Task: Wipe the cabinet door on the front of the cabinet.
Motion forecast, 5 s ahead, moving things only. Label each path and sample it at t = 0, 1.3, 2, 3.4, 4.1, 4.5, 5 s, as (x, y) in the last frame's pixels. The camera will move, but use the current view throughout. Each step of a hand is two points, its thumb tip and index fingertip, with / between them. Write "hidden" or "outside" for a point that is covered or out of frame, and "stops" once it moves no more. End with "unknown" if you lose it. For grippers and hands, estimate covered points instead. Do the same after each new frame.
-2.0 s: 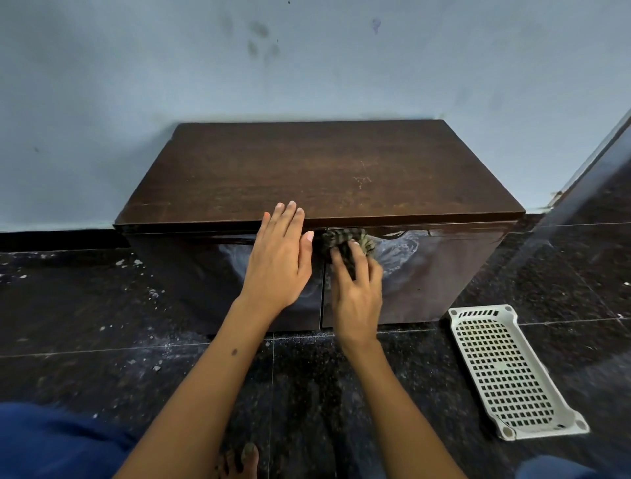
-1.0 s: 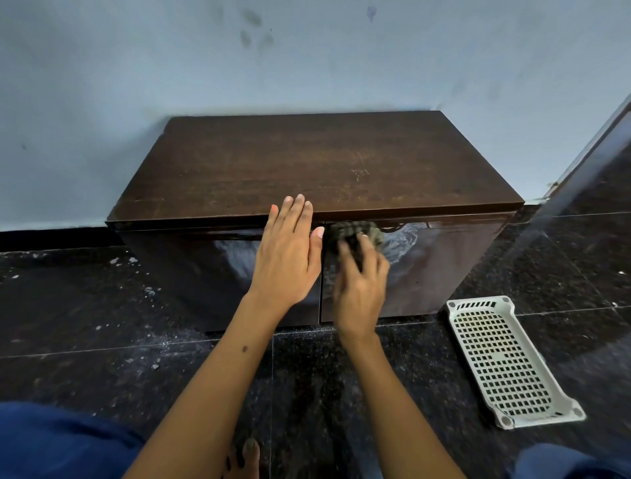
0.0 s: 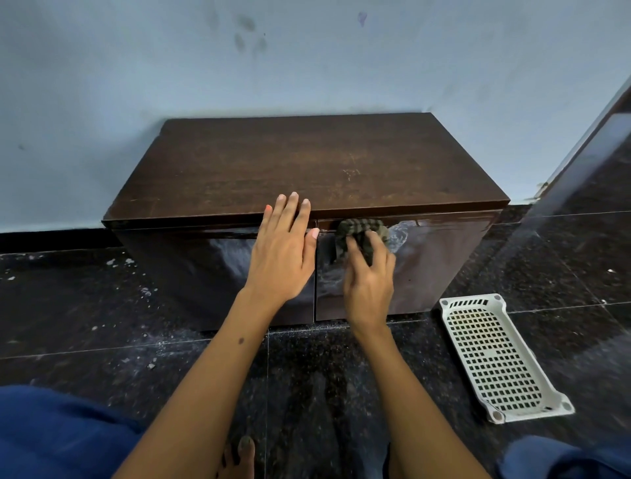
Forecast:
dark green striped cloth: (361, 236) (410, 235) (385, 242) (350, 234) (370, 241) (343, 254) (358, 271)
left hand: (313, 228)/(302, 200) (313, 228)/(303, 200) (312, 224)/(304, 197) (298, 225)/(289, 201) stops
right hand: (352, 255)/(351, 237) (389, 250)/(398, 232) (365, 262)/(371, 241) (341, 262)/(338, 238) (359, 267)/(360, 244) (338, 288)/(332, 262) (345, 297)/(347, 269)

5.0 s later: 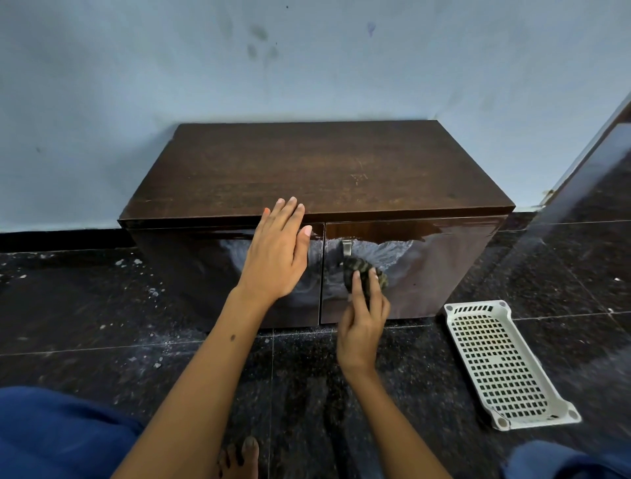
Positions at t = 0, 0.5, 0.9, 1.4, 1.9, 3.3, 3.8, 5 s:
dark green striped cloth: (364, 274) (362, 273) (360, 257) (358, 255) (357, 250) (367, 268) (370, 262) (392, 249)
left hand: (307, 226)/(299, 204) (331, 264)/(338, 261) (344, 276)/(338, 259) (329, 259)/(338, 261) (330, 255)/(339, 259) (337, 251)/(344, 258) (338, 242)/(344, 256) (340, 248)/(343, 253)
right hand: (351, 299)/(353, 272) (351, 298)/(359, 271) (351, 284)/(355, 257) (351, 276)/(349, 255) (346, 270)/(347, 247) (361, 288)/(361, 265) (361, 281)/(359, 265) (379, 267)/(383, 247)

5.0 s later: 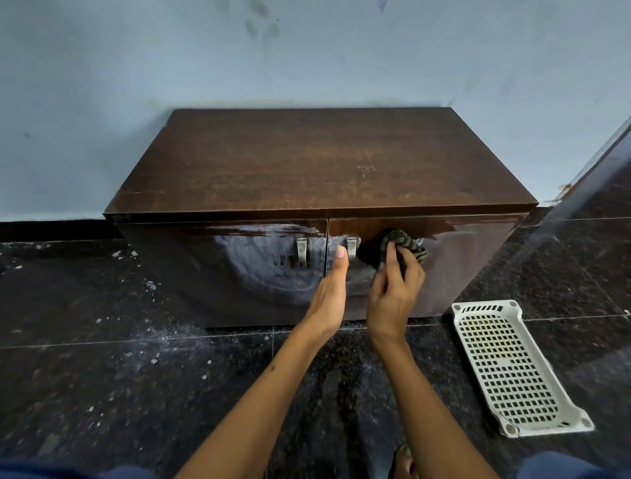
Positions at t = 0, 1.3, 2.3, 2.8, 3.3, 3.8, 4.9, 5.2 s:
dark green striped cloth: (400, 248) (425, 256) (381, 247) (379, 256) (376, 268) (371, 277) (402, 267) (387, 283)
left hand: (345, 249)/(347, 251) (332, 248)/(344, 251) (330, 249)/(343, 257) stops
right hand: (386, 268)/(391, 245) (406, 280)/(414, 256) (371, 273)/(367, 252) (369, 284)/(364, 259) (365, 299)/(364, 269) (362, 305)/(363, 276) (392, 279)/(407, 257) (379, 293)/(389, 271)

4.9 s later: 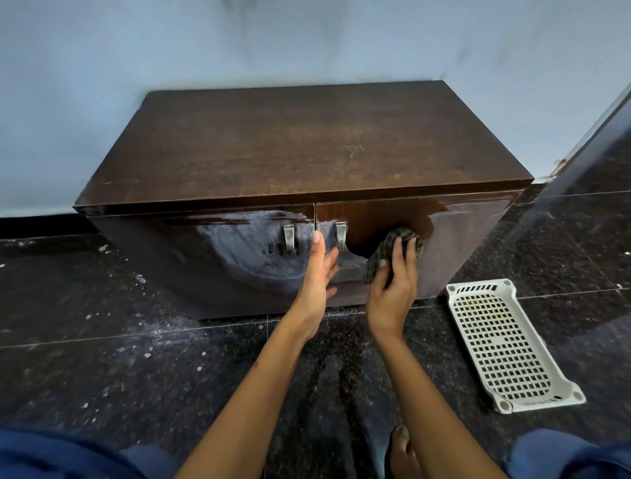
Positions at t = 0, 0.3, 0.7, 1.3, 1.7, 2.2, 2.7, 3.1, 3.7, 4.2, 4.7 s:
dark green striped cloth: (394, 250) (380, 267) (360, 281) (372, 261) (367, 254) (367, 253) (367, 244) (359, 262) (332, 242) (322, 246) (325, 229)
left hand: (317, 239)/(331, 242) (315, 237)/(334, 243) (314, 238)/(336, 245) (311, 237)/(335, 246) (306, 230)/(335, 245) (301, 226)/(335, 243) (297, 222)/(331, 239) (296, 224)/(332, 244) (242, 199)/(297, 225) (290, 197)/(324, 219) (302, 225)/(282, 184)
right hand: (385, 262)/(400, 240) (372, 278)/(382, 255) (354, 289)/(363, 267) (362, 272)/(376, 251) (352, 280)/(360, 248) (354, 281)/(350, 252) (360, 274)/(362, 241) (355, 281)/(363, 254) (311, 263)/(329, 237) (309, 273)/(316, 244) (301, 259)/(321, 226)

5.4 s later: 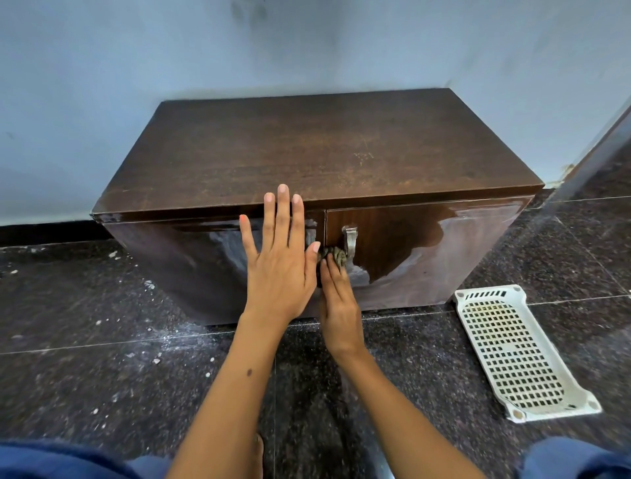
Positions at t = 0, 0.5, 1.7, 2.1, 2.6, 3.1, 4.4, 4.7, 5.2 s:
dark green striped cloth: (332, 258) (335, 260) (363, 263) (363, 269) (354, 274) (352, 277) (354, 286) (343, 280) (344, 286)
left hand: (311, 240)/(291, 197) (317, 241)/(294, 198) (319, 236)/(342, 238) (315, 234)/(344, 239) (330, 232)/(347, 238) (320, 231)/(345, 239) (315, 225)/(347, 238) (318, 226)/(349, 237) (321, 230)/(347, 238)
right hand: (323, 293)/(327, 261) (328, 296)/(325, 264) (355, 283)/(367, 253) (351, 284)/(369, 259) (347, 284)/(364, 264) (345, 284)/(364, 266) (360, 287)/(373, 280) (347, 276)/(362, 273) (351, 287)/(360, 282)

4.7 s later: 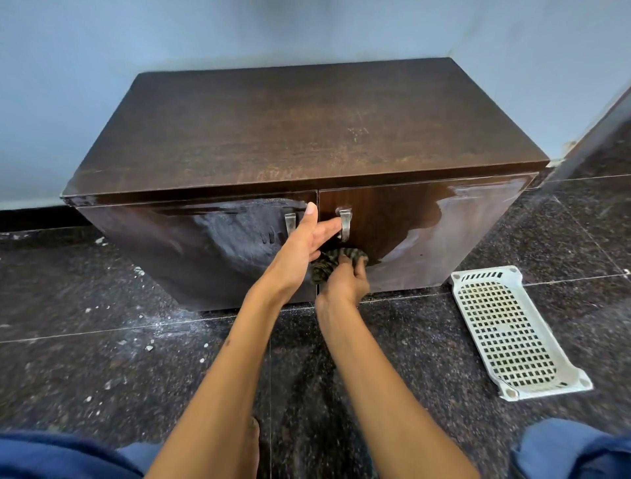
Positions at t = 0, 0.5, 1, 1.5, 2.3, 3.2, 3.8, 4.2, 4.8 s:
dark green striped cloth: (337, 264) (339, 269) (336, 276) (332, 277) (381, 255) (405, 217) (367, 217) (354, 247) (314, 217)
left hand: (310, 207)/(343, 219) (313, 211)/(341, 220) (311, 210)/(341, 221) (316, 210)/(341, 220) (318, 212)/(342, 220) (322, 216)/(343, 220) (313, 218)/(337, 224) (250, 222)/(281, 235) (253, 226)/(284, 225)
right hand: (342, 260)/(358, 256) (346, 271)/(355, 265) (341, 276)/(348, 271) (340, 274)/(339, 273) (384, 256)/(402, 250) (382, 226)/(410, 205) (353, 244)/(358, 211) (347, 261)/(362, 230) (309, 250)/(309, 216)

